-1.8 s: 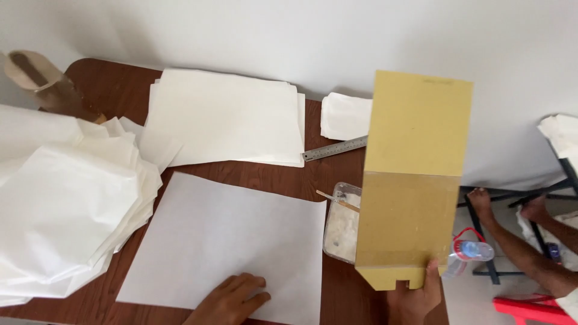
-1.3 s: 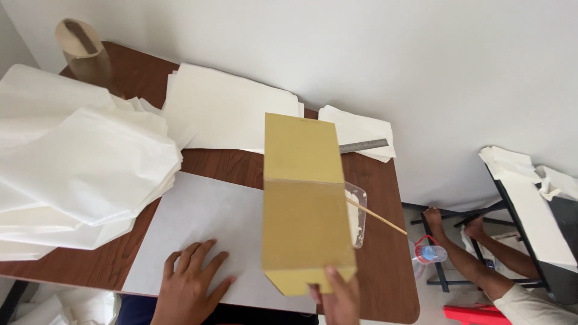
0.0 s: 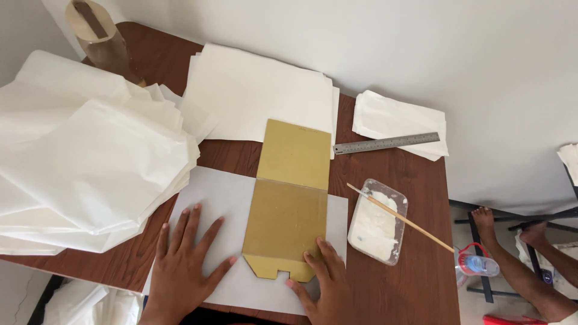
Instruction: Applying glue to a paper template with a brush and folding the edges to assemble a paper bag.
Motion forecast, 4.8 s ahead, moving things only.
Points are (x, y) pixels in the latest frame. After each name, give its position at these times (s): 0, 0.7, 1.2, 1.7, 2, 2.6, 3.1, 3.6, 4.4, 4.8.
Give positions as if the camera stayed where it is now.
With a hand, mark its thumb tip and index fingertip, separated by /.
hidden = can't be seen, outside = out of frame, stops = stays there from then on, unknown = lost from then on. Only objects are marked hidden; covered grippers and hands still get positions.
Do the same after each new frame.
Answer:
yellow cardboard template: (291, 199) (288, 182) stops
white paper sheet: (240, 242) (240, 242) (240, 242) (240, 242) (241, 241) (281, 241) (290, 247) (292, 245) (292, 251) (290, 250)
left hand: (234, 259)/(221, 218) (236, 253)/(218, 210) (236, 253)/(217, 211) (223, 247)/(209, 217) (188, 259)/(152, 238) (252, 284)/(258, 262) (279, 299)/(289, 294) (275, 271)/(286, 244) stops
right hand: (290, 280)/(307, 255) (292, 288)/(306, 265) (289, 291)/(305, 266) (291, 287)/(302, 260) (295, 284)/(303, 261) (299, 285)/(305, 263) (306, 281)/(302, 260) (306, 275)/(311, 254) (310, 280)/(318, 251) (320, 243)/(317, 218)

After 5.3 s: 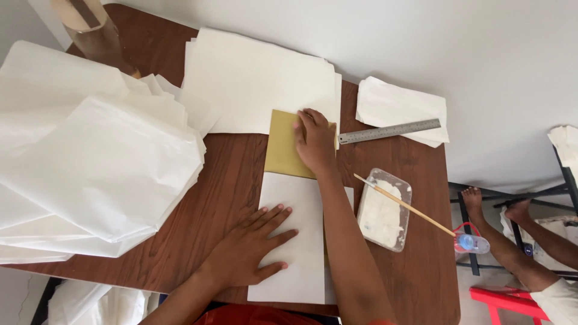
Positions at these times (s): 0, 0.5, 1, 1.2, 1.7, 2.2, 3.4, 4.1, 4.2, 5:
yellow cardboard template: (298, 174) (298, 176) (299, 176) (298, 175) (269, 172) stops
left hand: (287, 263)/(296, 231) (290, 261)/(299, 230) (290, 263)/(299, 229) (290, 263)/(300, 229) (291, 264)/(300, 229) (267, 214)/(295, 212) (304, 235)/(302, 220) (294, 220)/(279, 213) (292, 221)/(278, 214) (269, 246)/(279, 212)
right hand: (297, 124)/(298, 112) (303, 126)/(300, 119) (304, 126)/(298, 120) (305, 126)/(298, 121) (318, 118)/(313, 102) (285, 272)/(278, 258) (338, 274)/(335, 248) (324, 259)/(318, 238) (322, 259)/(316, 238) (451, 231)/(421, 224)

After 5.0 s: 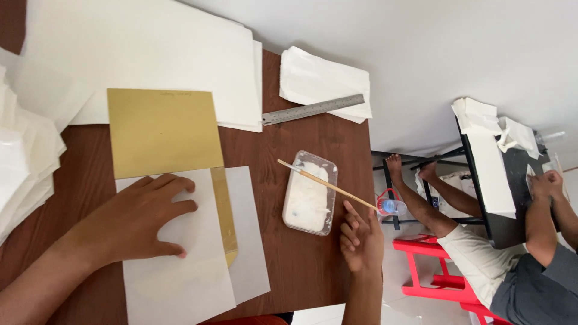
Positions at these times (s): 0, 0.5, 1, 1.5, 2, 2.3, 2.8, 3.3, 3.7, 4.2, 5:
wooden glue brush: (330, 185) (393, 215) (373, 236) (366, 228) (366, 232) (369, 226) (373, 229) (372, 226) (328, 224) (302, 251) (290, 243)
left hand: (181, 253)/(191, 211) (186, 242)/(188, 213) (182, 238)/(186, 211) (181, 239)/(186, 211) (183, 238)/(187, 210) (182, 240)/(189, 203) (183, 239)/(184, 179) (191, 248)/(183, 186) (202, 273)/(183, 179) (202, 283)/(180, 177) (207, 283)/(187, 177)
right hand: (372, 207)/(347, 202) (420, 231)/(401, 228) (394, 253)/(375, 242) (392, 243)/(372, 235) (403, 247)/(377, 242) (406, 242)/(382, 237) (414, 248)/(388, 241) (423, 235)/(394, 234) (380, 225)/(358, 229) (328, 257)/(319, 254) (302, 244)/(302, 243)

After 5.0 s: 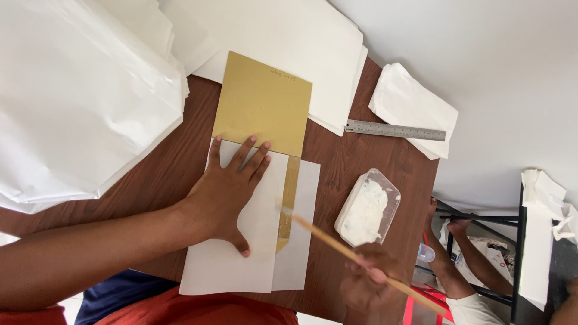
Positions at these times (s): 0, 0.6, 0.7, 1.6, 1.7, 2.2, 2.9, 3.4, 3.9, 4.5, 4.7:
wooden glue brush: (361, 261) (362, 272) (383, 282) (427, 287) (436, 296) (424, 269) (412, 260) (412, 263) (412, 272) (398, 245) (408, 262)
clear plastic glue tray: (368, 210) (368, 210) (368, 210) (368, 210) (368, 210) (361, 227) (348, 223) stops
left hand: (245, 260)/(272, 158) (240, 259)/(270, 158) (240, 258)/(272, 158) (246, 214)/(266, 157) (246, 212)/(267, 157) (248, 214)/(266, 157) (248, 224)/(265, 157) stops
right hand: (370, 265)/(372, 265) (394, 281)/(370, 279) (404, 282)/(416, 284) (460, 317)/(433, 298) outside/(437, 307) (469, 304)/(441, 287) (454, 291)/(431, 277) (448, 287)/(424, 275) (448, 296)/(422, 282) (437, 273)/(416, 264) (444, 291)/(418, 276)

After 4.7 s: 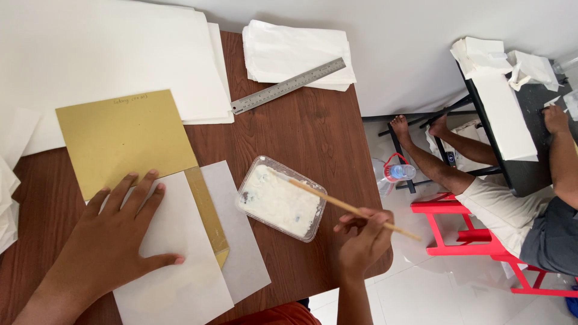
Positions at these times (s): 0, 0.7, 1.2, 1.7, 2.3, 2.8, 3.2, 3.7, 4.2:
wooden glue brush: (345, 206) (338, 220) (320, 200) (328, 221) (307, 257) (268, 198) (282, 232) (224, 167) (289, 228)
left hand: (182, 260)/(159, 188) (183, 260)/(160, 189) (183, 259)/(160, 188) (198, 269)/(160, 186) (211, 273)/(162, 187) (212, 274)/(167, 185) (213, 274)/(168, 185) (205, 276)/(166, 184) unknown
right hand: (384, 215)/(361, 213) (371, 223)/(350, 220) (363, 202)/(343, 205) (371, 225)/(358, 227) (330, 258)/(317, 256) (284, 198)/(280, 196) (296, 235)/(288, 233) (230, 143)/(232, 163) (297, 225)/(283, 222)

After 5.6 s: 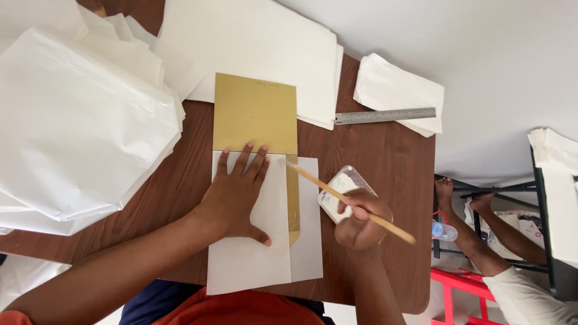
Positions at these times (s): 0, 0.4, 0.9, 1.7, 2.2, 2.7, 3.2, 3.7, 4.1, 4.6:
wooden glue brush: (350, 202) (367, 229) (354, 256) (354, 218) (383, 244) (414, 283) (425, 255) (420, 257) (403, 235) (415, 268)
left hand: (270, 248)/(267, 163) (267, 245)/(269, 161) (260, 243)/(272, 159) (271, 214)/(276, 165) (271, 230)/(285, 154) (271, 231)/(287, 153) (272, 230)/(286, 153) (270, 231)/(282, 161) stops
right hand: (366, 207)/(349, 205) (390, 236)/(365, 226) (383, 267)/(353, 254) (371, 229)/(356, 220) (422, 254)/(398, 253) (435, 307)/(418, 291) (470, 283)/(439, 269) (461, 281)/(435, 268) (447, 258)/(422, 250) (445, 296)/(427, 277)

